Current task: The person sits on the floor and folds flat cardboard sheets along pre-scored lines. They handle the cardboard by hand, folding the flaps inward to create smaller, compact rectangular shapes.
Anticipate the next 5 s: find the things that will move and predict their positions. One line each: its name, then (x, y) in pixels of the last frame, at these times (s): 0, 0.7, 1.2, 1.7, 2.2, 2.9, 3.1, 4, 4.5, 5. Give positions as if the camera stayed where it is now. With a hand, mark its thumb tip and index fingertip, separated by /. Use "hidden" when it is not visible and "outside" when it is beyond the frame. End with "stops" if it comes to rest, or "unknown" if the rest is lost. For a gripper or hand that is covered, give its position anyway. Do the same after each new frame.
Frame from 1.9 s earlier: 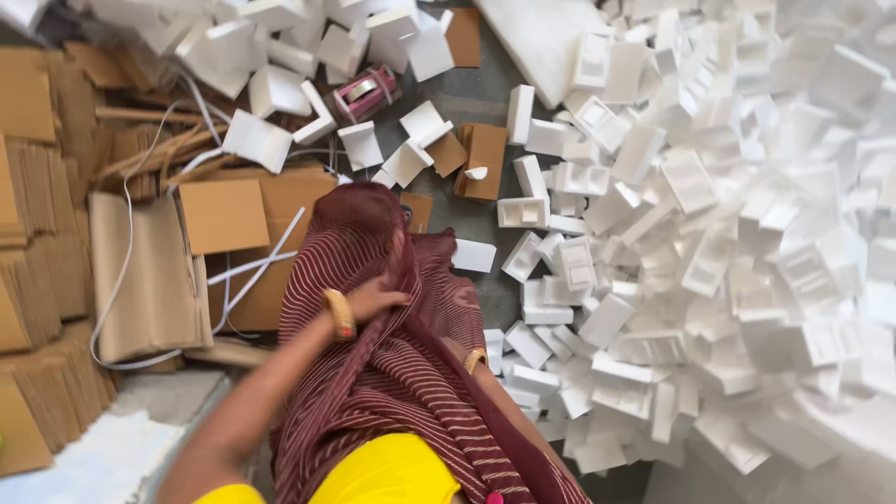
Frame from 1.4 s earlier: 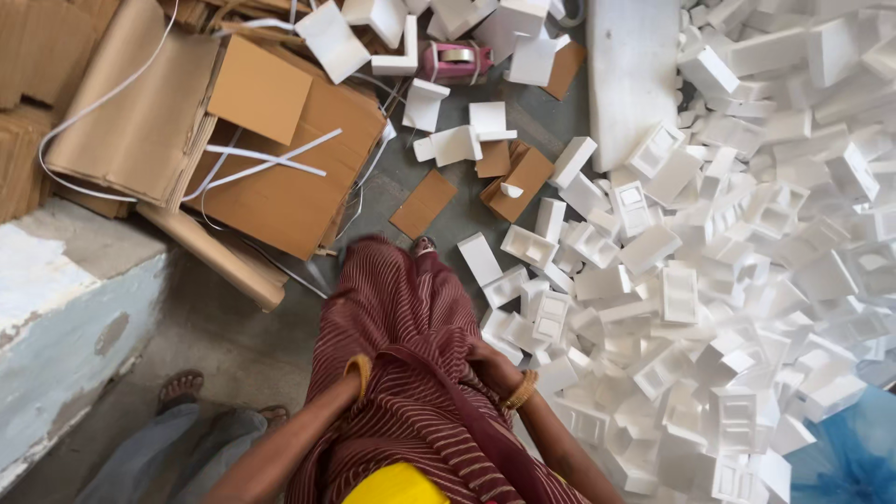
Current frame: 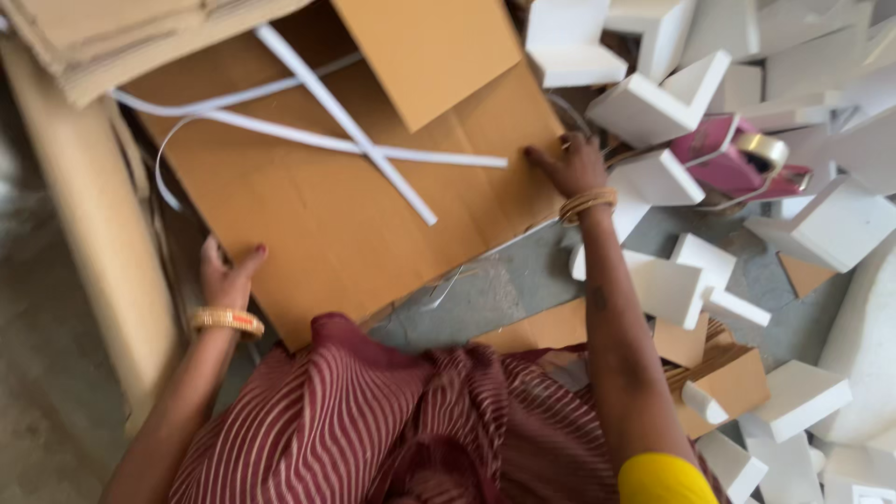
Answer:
stack of scored cardboard sheets: (350, 189) (382, 207) (418, 227) (446, 219) (450, 224) (451, 217) (446, 214) (397, 178) (370, 150) (370, 149)
long stack of scored cardboard strips: hidden hidden hidden hidden hidden hidden hidden (494, 193) (555, 160) (581, 155)
square cardboard sheet: (427, 49) (427, 49) (427, 49) (440, 31) (431, 50) (359, 46) (359, 46) hidden hidden hidden
white plastic strap: (350, 126) (350, 126) (350, 126) (350, 126) (258, 158) (210, 120) stops
left hand: (273, 241)/(238, 216) (313, 272)/(315, 265) (355, 351)/(349, 334) (508, 153)/(517, 98) (391, 135)/(418, 100) (385, 128)/(342, 100) (389, 150)/(339, 117) (405, 138)/(388, 84) (343, 151)/(342, 124) (347, 142)/(338, 125)
right hand: (520, 151)/(562, 136) (622, 226)/(583, 205) (538, 263)/(538, 253) (553, 293)/(556, 277) (568, 303)/(566, 288) (559, 293)/(562, 271) (577, 300)/(575, 279) (512, 182)/(550, 118) (610, 192)/(612, 167) (643, 189)/(651, 167)

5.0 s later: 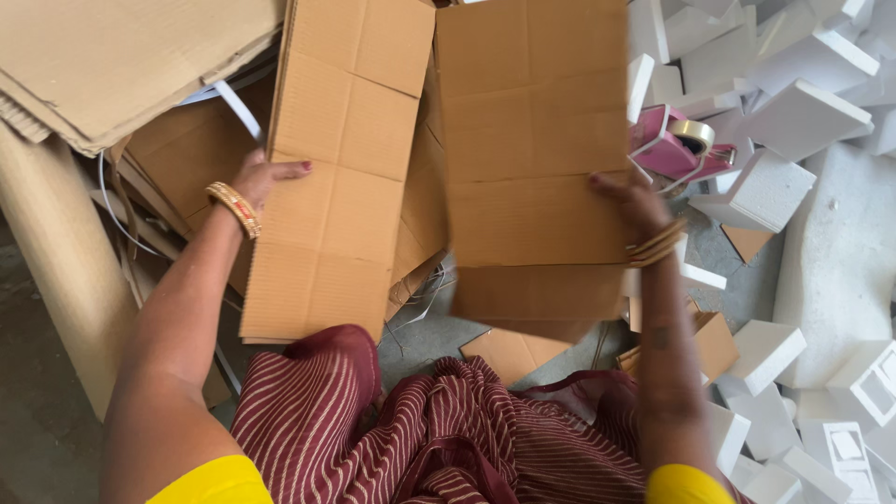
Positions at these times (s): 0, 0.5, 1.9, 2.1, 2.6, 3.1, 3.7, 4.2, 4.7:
stack of scored cardboard sheets: (340, 168) (315, 178) (288, 94) stops
long stack of scored cardboard strips: (535, 154) (792, 151) (424, 198) (391, 217) (346, 219) (302, 254) (328, 212) (294, 249) (330, 218)
left hand: (315, 165)/(303, 153) (296, 176)/(294, 158) (289, 224)/(310, 143) (292, 217)/(304, 150) (363, 225)/(345, 147) (381, 239)/(362, 173) (386, 236)/(368, 168) (379, 232)/(368, 186) (394, 218)/(383, 158)
right hand: (594, 176)/(597, 158) (844, 163)/(844, 117) (652, 136)/(607, 103) (588, 142)/(549, 95) (461, 119)/(461, 97) (390, 182)/(402, 152) (448, 136)/(463, 109) (388, 192)/(391, 149) (443, 144)/(448, 106)

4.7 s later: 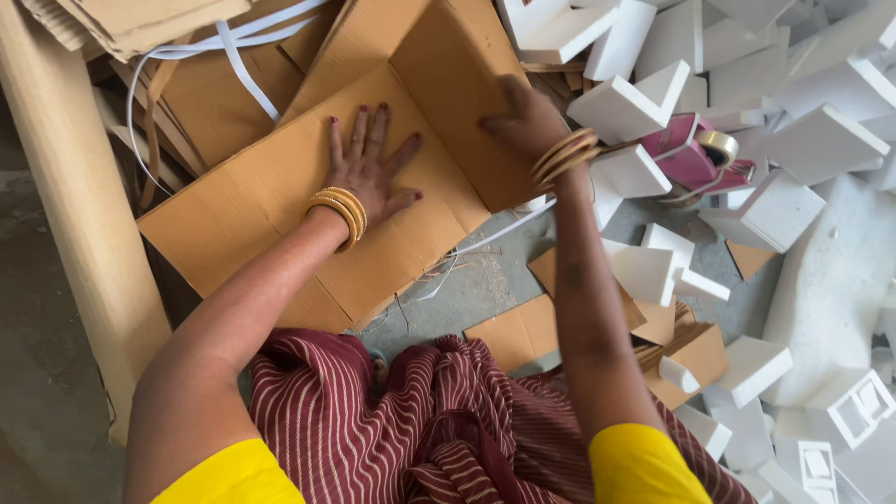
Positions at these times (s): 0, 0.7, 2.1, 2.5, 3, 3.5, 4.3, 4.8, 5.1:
long stack of scored cardboard strips: (357, 189) (360, 196) (401, 207) (374, 208) (393, 237) (364, 251) (360, 227) stops
small bundle of cardboard rectangles: hidden hidden hidden hidden (491, 94) (509, 95) (554, 314) (568, 300) (565, 310)
left hand: (420, 196)/(416, 135) (350, 150)/(328, 91) (398, 179)/(402, 99) (411, 135)/(398, 74) (424, 128)/(388, 106) (433, 151)/(402, 120) (427, 127)/(387, 90) (410, 132)/(372, 99) (409, 131)/(369, 98)
right hand: (480, 128)/(489, 90) (487, 151)/(517, 109) (571, 140)/(575, 90) (505, 156)/(531, 88) (503, 109)/(506, 53) (582, 116)/(600, 90) (551, 316)/(556, 275) (562, 307)/(571, 265) (558, 319)/(570, 274)

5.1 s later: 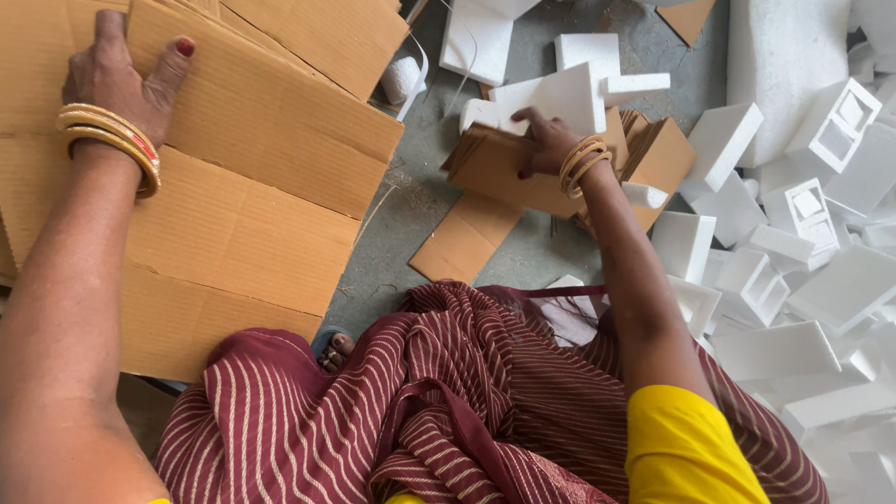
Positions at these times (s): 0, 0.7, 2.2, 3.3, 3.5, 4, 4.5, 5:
long stack of scored cardboard strips: (231, 203) (228, 203) (232, 188) (194, 120) (170, 113) (171, 128) (208, 197) (106, 193)
small bundle of cardboard rectangles: (515, 171) (502, 239) (435, 240) stops
small bundle of cardboard rectangles: hidden hidden hidden hidden hidden hidden outside (436, 37)
left hand: (203, 48)/(127, 27) (197, 48)/(122, 8) (200, 57)/(145, 16) (125, 184)/(63, 114) (102, 147)/(57, 99) (85, 110)/(64, 87) (123, 226)/(79, 134) (30, 201)/outside
right hand: (516, 181)/(509, 125) (498, 248)/(457, 210) (289, 107)/(269, 44) outside outside (220, 137)/(154, 59) outside (492, 49)/outside

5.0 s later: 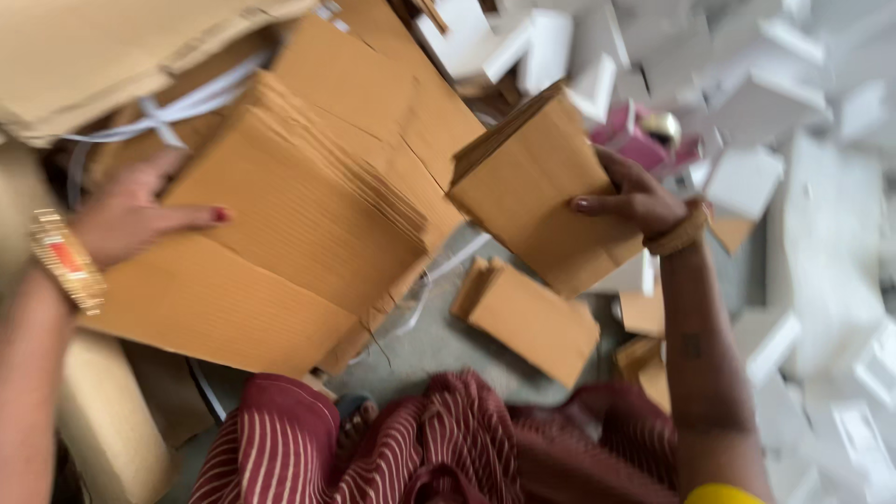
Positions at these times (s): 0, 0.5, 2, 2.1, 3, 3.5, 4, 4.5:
long stack of scored cardboard strips: (266, 231) (256, 238) (324, 210) (348, 199) (352, 275) (268, 185) (384, 198) (559, 322)
small bundle of cardboard rectangles: (546, 189) (537, 314) (511, 340) stops
left hand: (226, 220)/(213, 157) (212, 219)/(210, 156) (296, 197)/(277, 170) (266, 184)/(281, 155) (294, 192)/(336, 172) (245, 145)/(224, 119) (305, 151)/(340, 151) (336, 262)/(330, 242)
right hand: (574, 210)/(567, 156) (538, 305)/(540, 272) (391, 212)/(406, 174) (423, 180)/(427, 142) (432, 219)/(395, 210) (483, 170)/(488, 140) (430, 189)/(435, 143) (552, 320)/(535, 275)

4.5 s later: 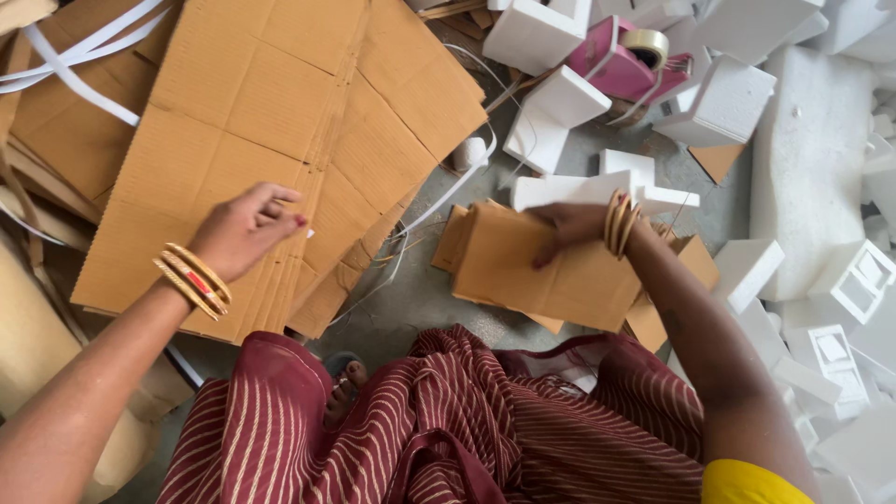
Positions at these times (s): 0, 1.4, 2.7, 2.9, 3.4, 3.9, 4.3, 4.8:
stack of scored cardboard sheets: (231, 140) (264, 166) (259, 168) (253, 198) (255, 198) (197, 230) (251, 198) (237, 243)
long stack of scored cardboard strips: (546, 266) (478, 260) stops
left hand: (302, 221)/(294, 199) (229, 264)/(156, 203) (328, 218)/(288, 136) (300, 246)/(251, 173) (301, 254)/(255, 188) (292, 254)/(267, 209) (264, 253)/(205, 184) (204, 308)/(116, 267)
right hand: (538, 265)/(519, 219) (366, 74)/(388, 28) (415, 81)/(403, 53) (381, 119)/(378, 90) (358, 136)/(358, 107) (298, 237)/(281, 173) (365, 168)/(349, 103) (314, 202)/(313, 165)

